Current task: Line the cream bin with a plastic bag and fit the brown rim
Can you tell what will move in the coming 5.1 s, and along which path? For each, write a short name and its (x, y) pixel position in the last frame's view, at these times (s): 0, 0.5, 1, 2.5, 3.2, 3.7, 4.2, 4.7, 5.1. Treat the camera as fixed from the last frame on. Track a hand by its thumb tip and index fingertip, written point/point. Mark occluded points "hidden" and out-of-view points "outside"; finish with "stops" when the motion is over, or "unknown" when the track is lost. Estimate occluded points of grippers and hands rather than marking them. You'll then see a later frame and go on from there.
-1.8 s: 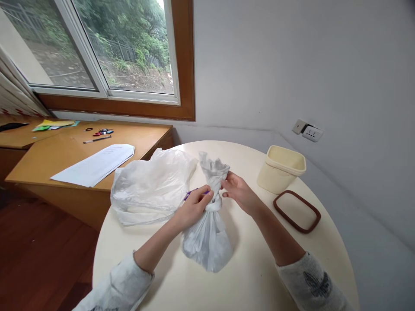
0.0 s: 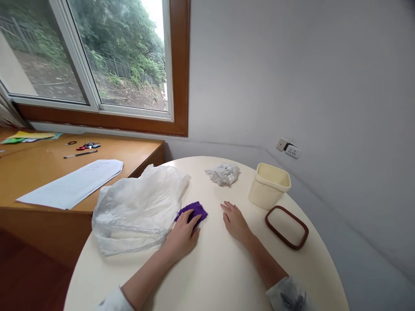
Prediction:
purple cloth: (193, 213) (195, 215) (196, 217) (282, 164) (241, 210) outside outside (205, 249) (198, 286)
cream plastic bin: (268, 186) (268, 186) (268, 186) (268, 186) (245, 211) (232, 292) outside outside outside
left hand: (198, 229)/(201, 216) (198, 230)/(203, 217) (199, 230)/(203, 219) (197, 221)/(199, 219) (218, 259)/(210, 215) outside/(218, 286) outside/(189, 303) outside/(196, 282) outside/(203, 307)
right hand: (225, 213)/(220, 205) (226, 214)/(221, 207) (227, 214)/(221, 207) (278, 170)/(276, 164) (238, 236)/(239, 236) outside outside (203, 275)/(198, 246) (202, 295)/(200, 287)

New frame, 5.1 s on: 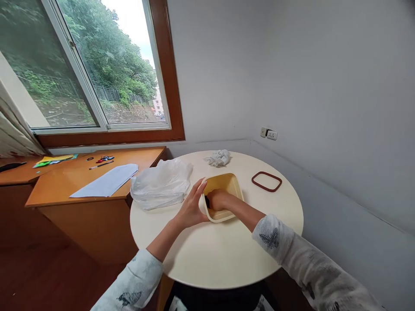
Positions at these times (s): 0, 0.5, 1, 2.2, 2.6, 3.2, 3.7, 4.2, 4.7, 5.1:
purple cloth: (207, 200) (213, 215) (212, 200) (209, 205) (209, 206) (207, 196) (214, 202) (220, 202) (208, 198) (203, 200)
cream plastic bin: (222, 196) (223, 198) (222, 200) (219, 191) (220, 192) (217, 193) (215, 192) (213, 193) (212, 185) (210, 188)
left hand: (216, 219)/(207, 181) (215, 220)/(208, 186) (215, 220)/(213, 189) (213, 216)/(202, 192) (212, 208)/(203, 189) (216, 214)/(201, 188) (216, 212)/(196, 185) (214, 213)/(196, 186) (211, 206)/(191, 183) (208, 202)/(190, 183)
right hand: (211, 209)/(209, 207) (221, 214)/(219, 221) (215, 210)/(215, 210) (214, 214)/(213, 210) (208, 212)/(207, 207) (209, 206)/(208, 202) (218, 205)/(220, 208) (229, 204)/(220, 202) (211, 203)/(208, 198) (201, 205)/(197, 200)

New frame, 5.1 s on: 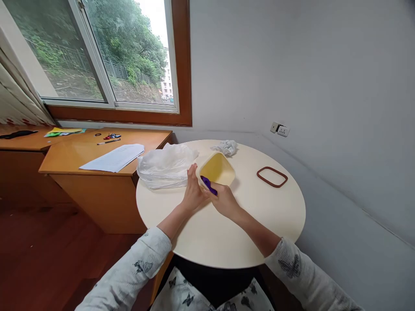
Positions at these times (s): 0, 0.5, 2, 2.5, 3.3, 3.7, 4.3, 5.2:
purple cloth: (208, 185) (209, 187) (217, 186) (210, 189) (216, 189) (221, 194) (211, 186) (211, 188)
cream plastic bin: (217, 174) (218, 175) (226, 169) (220, 172) (223, 178) (220, 178) (221, 171) (216, 173)
left hand: (213, 187)/(197, 166) (216, 195)/(197, 166) (218, 194)/(202, 167) (216, 194)/(200, 168) (219, 200)/(208, 172) (218, 199)/(206, 171) (217, 194)/(206, 170) (214, 192)/(207, 183)
right hand: (206, 189)/(202, 184) (212, 191)/(210, 198) (218, 187)/(220, 189) (214, 195)/(214, 197) (223, 197)/(222, 196) (231, 197)/(220, 192) (217, 191)/(217, 192) (218, 196)/(219, 198)

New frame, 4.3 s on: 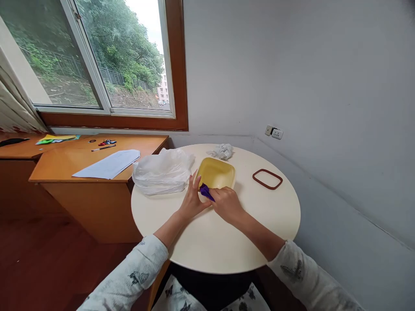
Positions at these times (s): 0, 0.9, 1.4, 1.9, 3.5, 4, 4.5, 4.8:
purple cloth: (206, 192) (206, 194) (208, 196) (210, 197) (212, 157) (195, 166) (208, 179) (229, 178)
cream plastic bin: (216, 177) (211, 178) (213, 184) stops
left hand: (212, 199)/(200, 177) (209, 197)/(202, 189) (209, 197)/(200, 197) (207, 196)/(200, 194) (213, 188)/(197, 161) (212, 188)/(202, 165) (213, 189)/(202, 163) (213, 189)/(199, 162)
right hand: (213, 197)/(212, 198) (214, 201)/(215, 204) (204, 184)/(207, 181) (212, 200)/(212, 201) (216, 159)/(215, 162) (200, 169)/(192, 170) (215, 181)/(201, 182) (231, 179)/(221, 179)

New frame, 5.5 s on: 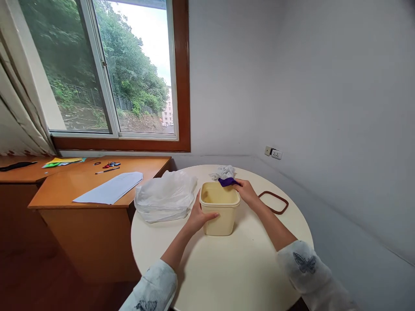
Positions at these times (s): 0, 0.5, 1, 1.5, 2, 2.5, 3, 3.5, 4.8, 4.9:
purple cloth: (228, 182) (241, 199) (249, 202) (248, 207) (239, 211) (216, 207) (236, 202) (239, 198) (262, 202) (262, 202)
cream plastic bin: (219, 208) (212, 204) (213, 205) (213, 203) (219, 203) (217, 191) (218, 195) (220, 191) (215, 184) (215, 184)
left hand: (219, 214)/(205, 186) (212, 205)/(201, 187) (206, 199)/(206, 191) (213, 206)/(201, 187) (212, 204)/(205, 191) (205, 201)/(201, 197) (207, 202)/(206, 201) (210, 205)/(210, 203) (218, 215)/(218, 207) (218, 215)/(218, 207)
right hand: (233, 184)/(228, 182) (246, 197)/(240, 196) (248, 195)/(249, 194) (246, 198)/(244, 193) (231, 203)/(227, 201) (210, 202)/(209, 187) (227, 196)/(225, 190) (236, 188)/(232, 184) (262, 197)/(260, 195) (263, 199)/(261, 198)

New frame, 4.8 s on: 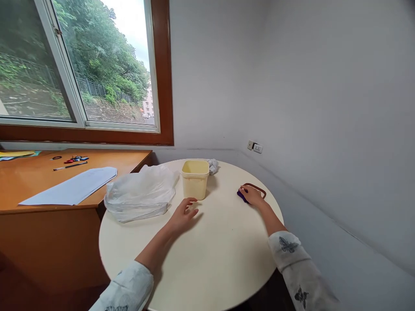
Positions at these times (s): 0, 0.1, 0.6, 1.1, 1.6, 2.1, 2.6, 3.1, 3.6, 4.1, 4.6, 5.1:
purple cloth: (242, 194) (242, 194) (240, 188) (236, 191) (232, 193) (204, 210) (199, 211) (196, 214) (191, 219) (192, 221) (192, 218) (193, 216)
brown bin rim: (253, 191) (252, 191) (247, 188) (242, 188) (235, 188) (212, 199) (206, 200) (202, 199) (197, 201) (190, 207) (194, 202) (197, 198)
left hand: (198, 210)/(199, 202) (199, 210)/(199, 202) (198, 208)/(198, 202) (197, 205)/(197, 203) (197, 204)/(197, 203) (199, 204)/(205, 204) (195, 202)/(200, 202) (189, 198)/(193, 200) (181, 194)/(187, 197) (176, 191)/(183, 195) (181, 193)/(187, 192) (181, 193)/(186, 198)

